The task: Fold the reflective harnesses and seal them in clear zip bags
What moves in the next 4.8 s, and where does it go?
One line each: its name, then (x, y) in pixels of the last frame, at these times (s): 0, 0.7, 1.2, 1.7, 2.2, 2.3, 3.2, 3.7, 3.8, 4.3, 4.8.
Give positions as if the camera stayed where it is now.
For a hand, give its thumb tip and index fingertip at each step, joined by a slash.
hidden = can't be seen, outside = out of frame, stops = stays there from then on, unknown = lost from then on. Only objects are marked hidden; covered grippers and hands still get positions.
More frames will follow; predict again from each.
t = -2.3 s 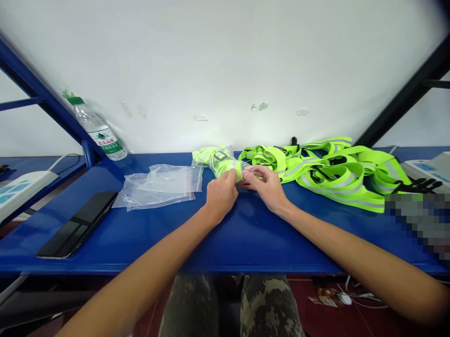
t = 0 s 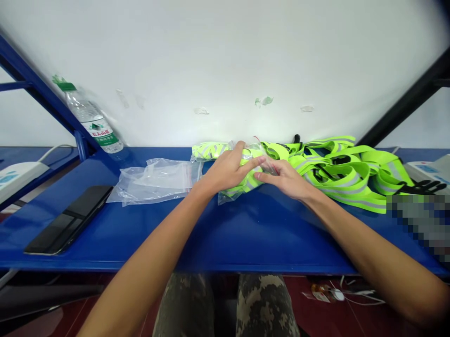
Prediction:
clear zip bag with folded neon harness: (241, 176) (241, 176) (241, 180) (235, 186) (235, 182) (235, 182) (230, 187) (232, 184) (232, 184) stops
left hand: (263, 158)/(250, 154) (260, 156)/(250, 150) (266, 159)/(255, 157) (255, 159)/(253, 160) (251, 153)/(247, 149) (251, 155)/(246, 148) (246, 161)/(242, 163) (246, 151)/(242, 162) (247, 152)/(243, 160) (242, 146)/(240, 155) (240, 154)/(239, 160)
right hand: (254, 177)/(251, 175) (251, 172)/(249, 164) (249, 175)/(251, 181) (244, 182)/(261, 187) (250, 172)/(252, 175) (251, 173)/(251, 171) (247, 175)/(254, 184) (250, 178)/(258, 167) (252, 178)/(257, 165) (252, 178)/(256, 174) (256, 184)/(257, 178)

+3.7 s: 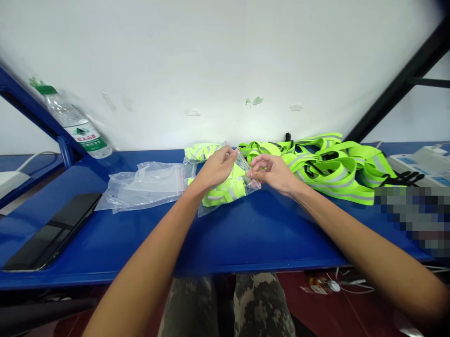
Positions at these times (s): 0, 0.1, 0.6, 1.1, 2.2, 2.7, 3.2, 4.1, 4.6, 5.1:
left hand: (238, 151)/(234, 162) (239, 152)/(236, 160) (233, 147)/(232, 155) (232, 154)/(231, 161) (241, 163)/(243, 168) (244, 163)/(244, 167) (248, 166)/(247, 170) (243, 162)/(244, 166) (242, 163)/(243, 162) (235, 156)/(235, 160)
right hand: (243, 178)/(251, 167) (245, 178)/(250, 165) (245, 178)/(249, 174) (249, 184)/(250, 178) (242, 173)/(247, 174) (243, 172)/(248, 173) (242, 175)/(249, 168) (246, 174)/(250, 166) (247, 176)/(247, 166) (247, 172)/(256, 181)

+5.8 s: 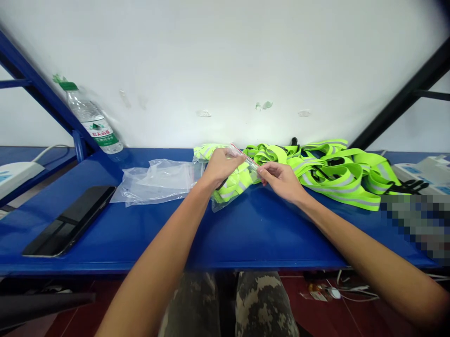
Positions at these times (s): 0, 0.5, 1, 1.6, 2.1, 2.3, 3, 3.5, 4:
clear zip bag with folded neon harness: (236, 180) (235, 182) (235, 185) (238, 186) (243, 186) (250, 177) (251, 185) (254, 166) (247, 169)
left hand: (246, 157)/(245, 160) (251, 162)/(250, 164) (254, 165)/(255, 169) (260, 155)/(251, 172) (256, 150)/(252, 163) (258, 156)/(245, 171) (255, 159)/(248, 176) (241, 144)/(231, 148) (241, 143)/(239, 161)
right hand: (256, 168)/(258, 176) (254, 171)/(256, 176) (254, 171)/(255, 172) (255, 169)/(258, 176) (255, 168)/(266, 178) (265, 161)/(272, 173) (256, 162)/(257, 174) (273, 150)/(275, 166) (246, 162)/(253, 162)

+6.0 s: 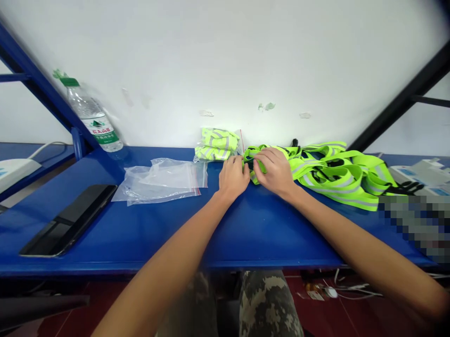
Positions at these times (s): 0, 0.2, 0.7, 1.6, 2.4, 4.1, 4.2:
neon reflective harness with black buckles: (267, 159) (271, 162) (289, 161) (270, 149) (265, 165) (269, 140) (281, 138)
left hand: (247, 165)/(245, 159) (260, 175)/(252, 168) (273, 176)/(256, 154) (192, 134)/(183, 122) (243, 176)/(253, 149) (214, 147)/(211, 133) (219, 148)/(215, 129)
right hand: (257, 161)/(251, 157) (277, 159)/(282, 148) (285, 155)/(277, 145) (313, 136)/(315, 138) (261, 175)/(251, 164) (305, 97)/(313, 93) (307, 93)/(314, 89)

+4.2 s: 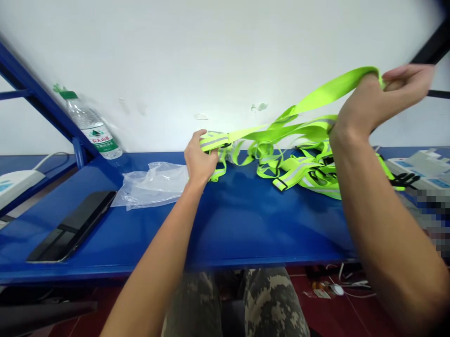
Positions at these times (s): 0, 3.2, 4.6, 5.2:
neon reflective harness with black buckles: (264, 139) (248, 167) (260, 151) (247, 154)
left hand: (214, 150)/(209, 132) (237, 151)/(229, 148) (212, 132)/(200, 134) (238, 134)/(232, 127)
right hand: (293, 93)/(300, 89) (283, 127)/(284, 118) (297, 97)/(288, 106) (270, 120)/(270, 112)

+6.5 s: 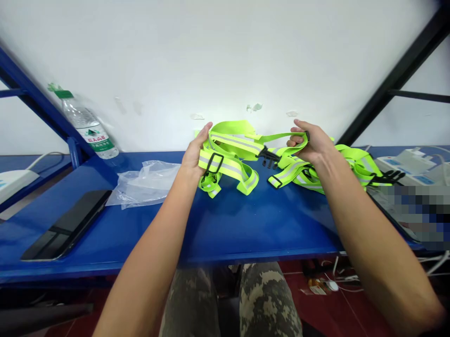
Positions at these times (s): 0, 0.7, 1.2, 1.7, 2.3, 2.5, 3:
neon reflective harness with black buckles: (236, 153) (247, 152) (239, 178) (249, 164) (244, 165) (243, 158) (225, 168)
left hand: (209, 126)/(212, 122) (210, 134)/(201, 125) (216, 142)/(209, 139) (249, 169)/(244, 144) (218, 131)/(213, 123) (195, 122)/(186, 119) (186, 115)/(199, 116)
right hand: (291, 120)/(297, 130) (282, 110)/(279, 117) (242, 156)/(244, 156) (258, 146)/(254, 145) (263, 148)/(267, 143) (283, 145)/(290, 139) (248, 186)/(232, 169)

